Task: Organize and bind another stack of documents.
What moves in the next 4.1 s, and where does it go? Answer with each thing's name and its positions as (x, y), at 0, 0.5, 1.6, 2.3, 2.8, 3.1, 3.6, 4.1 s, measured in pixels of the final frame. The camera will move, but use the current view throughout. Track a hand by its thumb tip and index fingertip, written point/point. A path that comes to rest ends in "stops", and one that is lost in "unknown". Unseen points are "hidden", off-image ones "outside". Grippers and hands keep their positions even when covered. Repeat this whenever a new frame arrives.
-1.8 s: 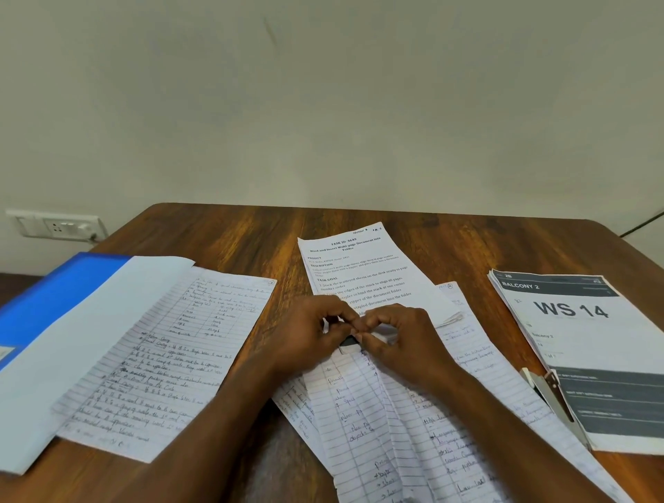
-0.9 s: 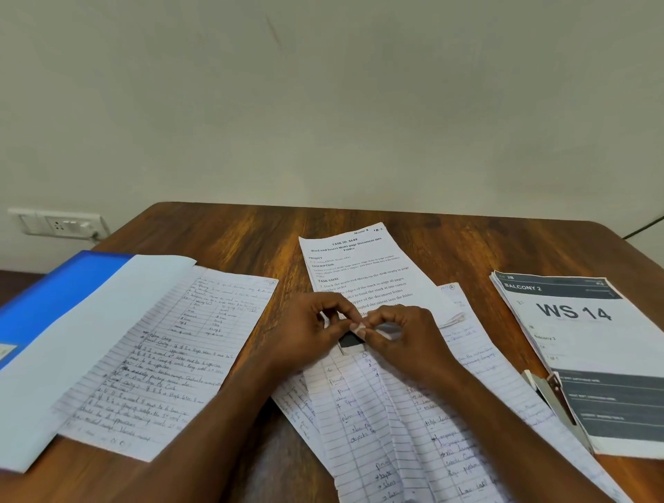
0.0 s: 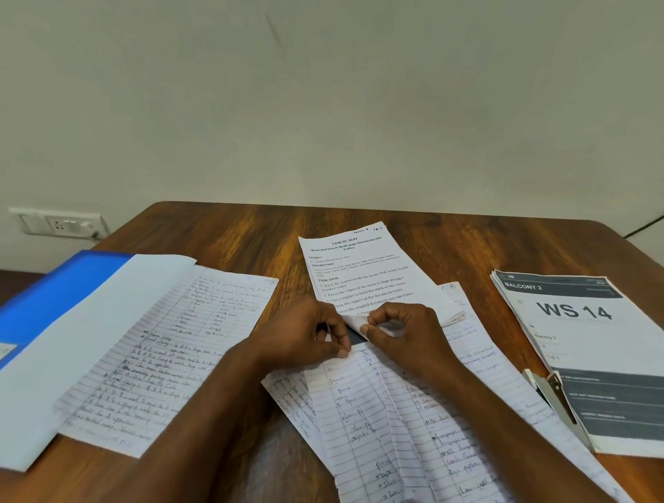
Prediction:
left hand: (345, 350)/(348, 346) (351, 320)/(358, 320) (348, 326)/(349, 313) (345, 352)/(352, 344) (351, 344)/(354, 339) (351, 326)/(357, 325) (356, 336)/(360, 315) (357, 323)/(357, 306)

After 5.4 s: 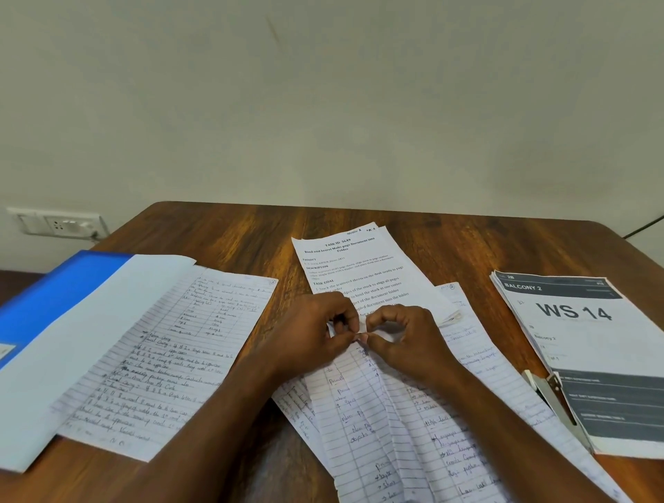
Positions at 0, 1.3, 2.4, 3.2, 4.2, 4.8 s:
printed task document stack: (366, 278) (366, 278) (366, 278) (366, 279) (380, 305) (374, 330)
left hand: (354, 332)/(357, 328) (357, 327)/(364, 317) (359, 331)/(361, 325) (359, 324)/(366, 305) (322, 300)/(294, 281) (329, 315)/(319, 291)
right hand: (359, 338)/(366, 333) (359, 337)/(365, 334) (362, 335)/(368, 335) (358, 336)/(362, 331) (355, 360)/(371, 365) (368, 317)/(377, 329)

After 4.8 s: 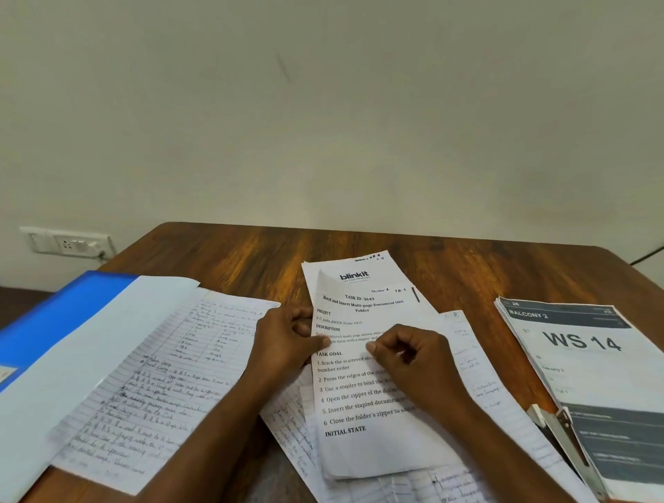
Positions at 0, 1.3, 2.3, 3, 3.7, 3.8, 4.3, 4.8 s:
printed task document stack: (376, 358) (376, 381) (363, 408) (355, 411) (359, 414) (358, 414) (363, 380) (376, 346)
left hand: (330, 341)/(321, 316) (303, 301)/(303, 290) (308, 306)/(304, 302) (299, 300)/(299, 302) (303, 300)/(303, 297) (302, 300)/(302, 297) (279, 293)/(280, 293) (337, 323)/(334, 308)
right hand: (369, 345)/(378, 357) (419, 344)/(408, 324) (428, 309)/(429, 300) (425, 315)/(421, 303) (411, 325)/(411, 315) (413, 323)/(411, 313) (389, 344)/(391, 323) (403, 327)/(408, 313)

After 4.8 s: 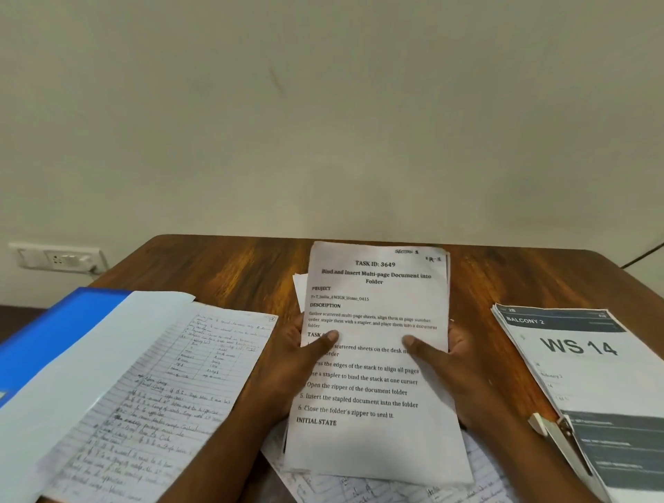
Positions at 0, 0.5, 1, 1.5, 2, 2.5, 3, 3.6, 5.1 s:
printed task document stack: (376, 358) (373, 353) (380, 304) (384, 328) (374, 333) (393, 363) (375, 319) (379, 343) (337, 364)
left hand: (336, 336)/(333, 320) (345, 350)/(335, 313) (328, 321)/(324, 309) (350, 382)/(333, 351) (336, 398)/(334, 375) (285, 368)/(291, 364) (257, 294)/(251, 271) (321, 357)/(306, 342) (315, 375)/(257, 306)
right hand: (403, 338)/(407, 323) (389, 347)/(398, 331) (415, 313)/(431, 302) (409, 351)/(423, 335) (398, 379)/(405, 377) (493, 298)/(489, 272) (458, 316)/(455, 291) (440, 348)/(461, 320) (433, 410)/(433, 386)

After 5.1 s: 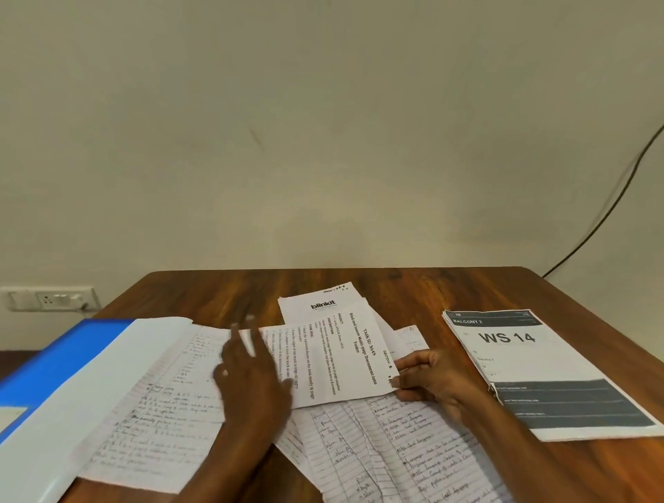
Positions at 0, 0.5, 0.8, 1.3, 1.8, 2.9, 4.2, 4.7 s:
small metal stapler: hidden hidden hidden (497, 411) (493, 414) (407, 400) (409, 397) (413, 399)
left hand: (300, 371)/(251, 317) (390, 395)/(387, 396) (386, 402)/(384, 399) (385, 399)/(384, 399) (383, 395)/(381, 401) (387, 391)/(380, 401) (394, 394)/(388, 401) (388, 390)/(385, 402)
right hand: (393, 390)/(394, 373) (396, 385)/(396, 366) (398, 385)/(394, 369) (468, 380)/(481, 367) (462, 400)/(492, 386) (389, 384)/(397, 398) (389, 369)/(395, 390) (391, 368)/(396, 387)

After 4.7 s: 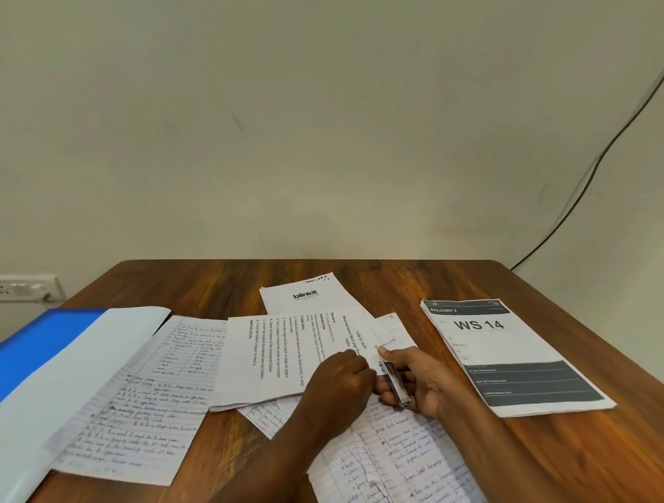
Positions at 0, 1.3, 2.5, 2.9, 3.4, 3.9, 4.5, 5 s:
printed task document stack: (295, 355) (293, 359) (301, 362) (351, 353) (348, 340) (376, 293) (502, 317) (515, 351)
small metal stapler: (395, 381) (419, 381) hidden (434, 396) stops
left hand: (370, 374)/(367, 386) (374, 383)/(374, 380) (377, 373)/(371, 377) (348, 320)/(321, 283) (320, 302)/(318, 306) (328, 268)/(331, 270) (448, 319)/(443, 310) (474, 361)/(462, 338)
right hand: (373, 353)/(378, 372) (393, 356)/(418, 373) (380, 356)/(383, 359) (409, 319)/(409, 322) (423, 286)/(423, 277) (424, 296)/(426, 294) (545, 314)/(557, 313) (560, 342)/(566, 340)

